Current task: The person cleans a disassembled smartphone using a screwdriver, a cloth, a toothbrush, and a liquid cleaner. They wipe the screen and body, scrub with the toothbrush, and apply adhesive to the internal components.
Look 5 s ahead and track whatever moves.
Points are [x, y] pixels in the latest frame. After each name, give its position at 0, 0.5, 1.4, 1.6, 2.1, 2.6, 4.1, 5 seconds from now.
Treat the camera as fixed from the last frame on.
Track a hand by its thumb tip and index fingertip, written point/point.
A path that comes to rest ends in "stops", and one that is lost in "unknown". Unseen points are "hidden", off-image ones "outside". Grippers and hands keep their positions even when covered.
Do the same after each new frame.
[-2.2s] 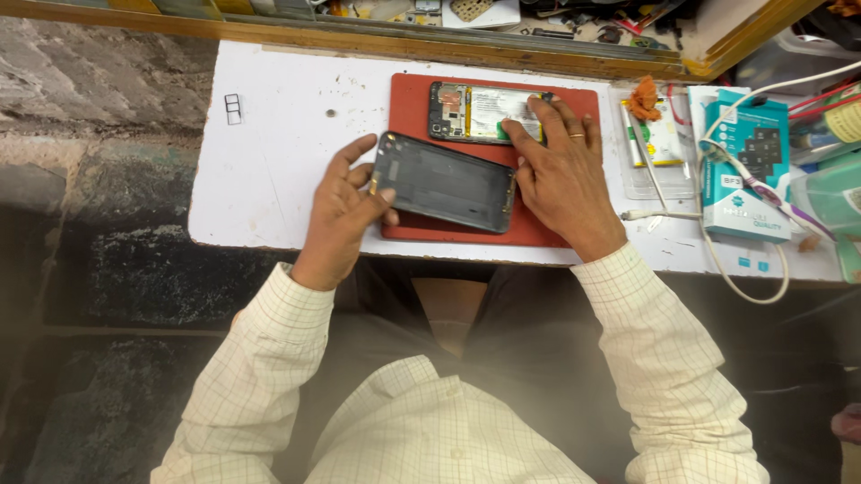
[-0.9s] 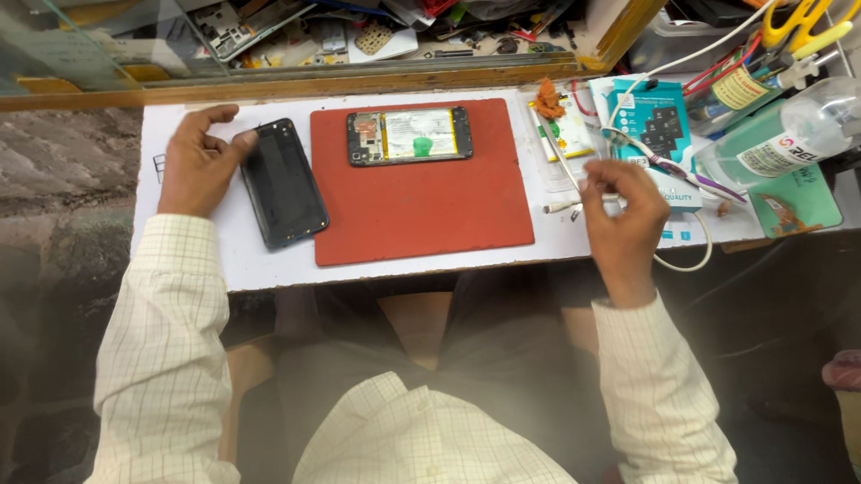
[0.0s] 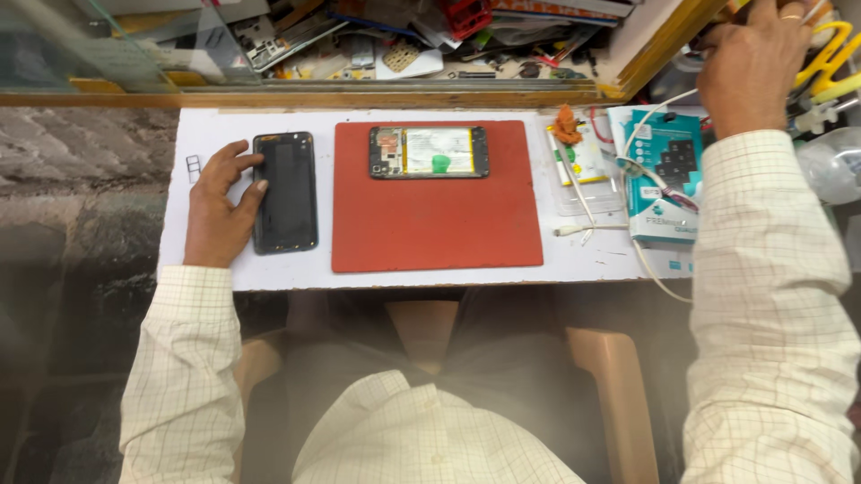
opened smartphone body: [428, 152] [428, 152] [438, 180] [438, 184] [436, 189] stops
white and yellow phone battery with green tab: [439, 151] [439, 151] [449, 179] [451, 181] [448, 187] [438, 192] [438, 192] [446, 188]
T-7000 adhesive tube: hidden [775, 18] [696, 224] [677, 230] [583, 243] [526, 266] [519, 246] [563, 241]
small white tube cap: hidden hidden [614, 180] [594, 182] [510, 205] [460, 246] hidden [514, 224]
left hand: [261, 186]/[258, 158] [320, 189]/[309, 154] [485, 238]/[467, 156] [490, 240]/[468, 163] [481, 239]/[467, 170] [471, 273]/[462, 224] [449, 241]/[456, 232] [456, 211]/[443, 195]
right hand: [726, 61]/[710, 47] [795, 39]/[810, 17] [767, 244]/[749, 245] [748, 249]/[742, 244] [632, 268]/[649, 260] [554, 286]/[576, 271] [597, 260]/[559, 210] [573, 247]/[582, 222]

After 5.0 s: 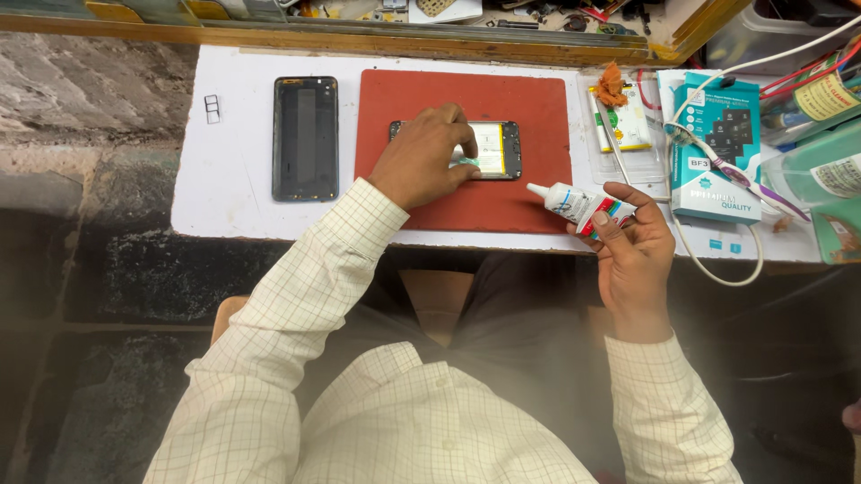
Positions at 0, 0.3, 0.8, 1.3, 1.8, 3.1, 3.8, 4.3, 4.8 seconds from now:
white and yellow phone battery with green tab: [468, 148] [470, 144] [460, 126] [465, 148] [464, 147] [464, 147] [452, 120] stops
T-7000 adhesive tube: [588, 208] [591, 207] [560, 154] [592, 170] [560, 192] [593, 177] [541, 156] [513, 148] [512, 148]
small white tube cap: [537, 190] [538, 187] [502, 149] [526, 156] hidden [347, 104] stops
left hand: [477, 173]/[464, 156] [476, 164]/[461, 159] [453, 151]/[441, 152] [476, 172]/[459, 154] [505, 180]/[487, 190] [460, 170]/[447, 141] [444, 145]/[432, 154] stops
right hand: [599, 214]/[610, 188] [601, 212]/[611, 187] [565, 165]/[575, 138] [605, 175]/[614, 151] [574, 199]/[575, 174] [604, 186]/[618, 164] [548, 166]/[557, 139] [519, 151]/[525, 128] [517, 151]/[519, 130]

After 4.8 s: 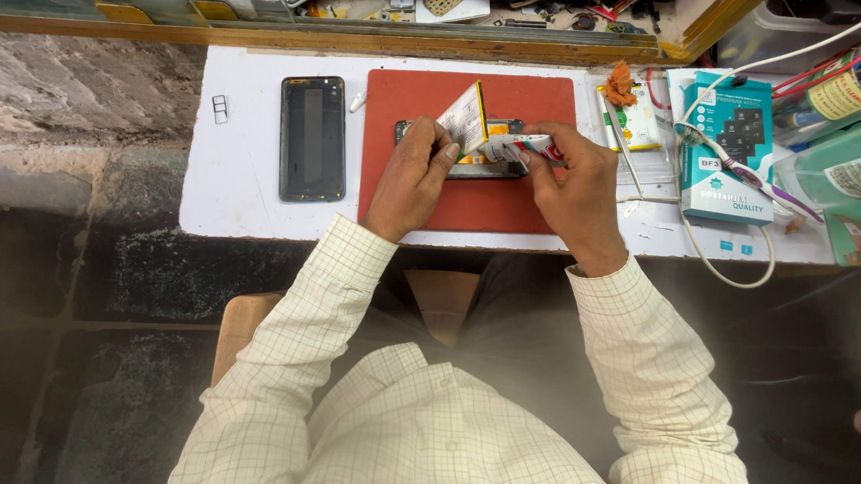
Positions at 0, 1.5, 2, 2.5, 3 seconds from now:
white and yellow phone battery with green tab: [461, 122] [476, 149] [468, 149] stops
T-7000 adhesive tube: [522, 149] [597, 177] [526, 171] [515, 173] [419, 205]
left hand: [455, 147]/[443, 156] [472, 185]/[474, 137] [461, 200]/[461, 187] [459, 197]/[454, 176] [421, 207]/[431, 183]
right hand: [527, 153]/[530, 131] [604, 184]/[626, 156] [528, 178]/[536, 152] [533, 182]/[526, 160] [443, 227]/[454, 212]

